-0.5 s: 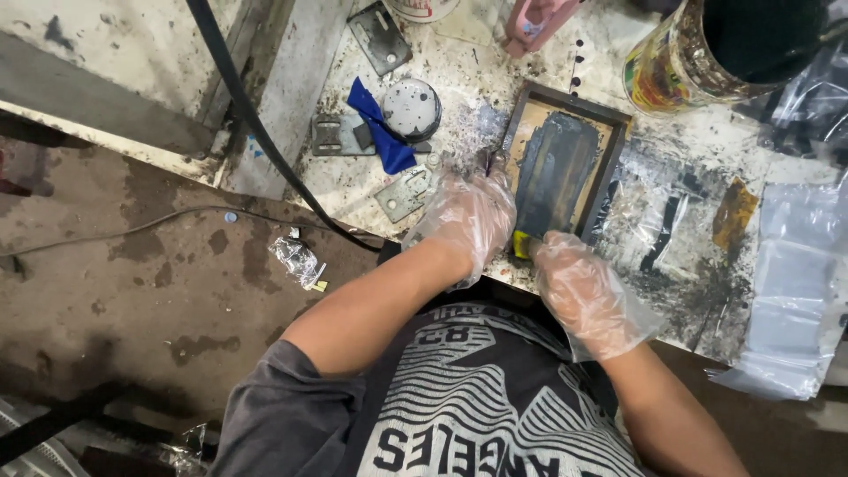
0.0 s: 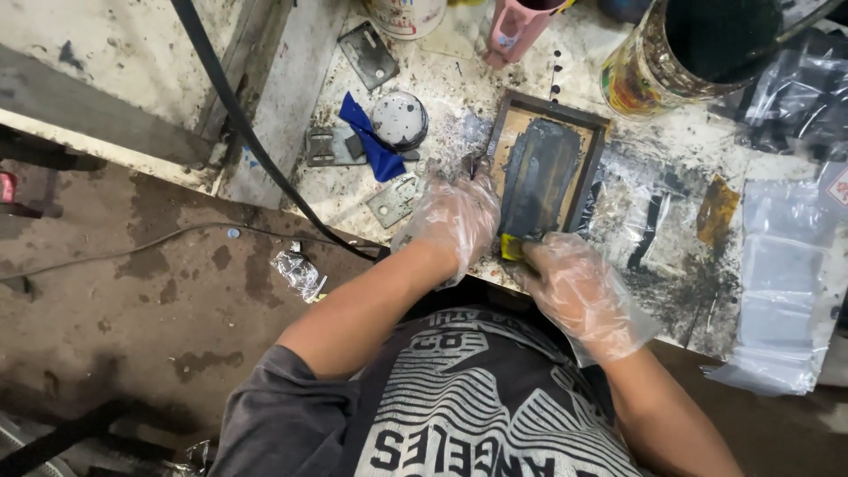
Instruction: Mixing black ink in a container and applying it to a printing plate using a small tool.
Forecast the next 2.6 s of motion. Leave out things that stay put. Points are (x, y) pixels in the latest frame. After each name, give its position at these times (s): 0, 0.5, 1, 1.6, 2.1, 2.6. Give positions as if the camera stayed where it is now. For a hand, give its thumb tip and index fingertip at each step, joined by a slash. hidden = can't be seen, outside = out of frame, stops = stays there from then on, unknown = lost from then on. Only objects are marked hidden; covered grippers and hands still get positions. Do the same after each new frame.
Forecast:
wooden screen printing frame: (541, 182) (547, 182) (540, 182) (535, 183) (539, 175) (425, 146)
small yellow squeegee: (514, 248) (518, 250) (518, 250) (518, 250) (508, 246) (414, 224)
left hand: (477, 216)/(477, 192) (465, 188)/(470, 185) (466, 209)/(454, 214) (458, 225)/(449, 224) (452, 207)/(440, 219) (340, 192)/(334, 199)
right hand: (516, 277)/(530, 267) (634, 286)/(640, 267) (674, 292)/(676, 268) (668, 308)/(665, 279) (737, 310)/(711, 295) (701, 291)/(716, 299)

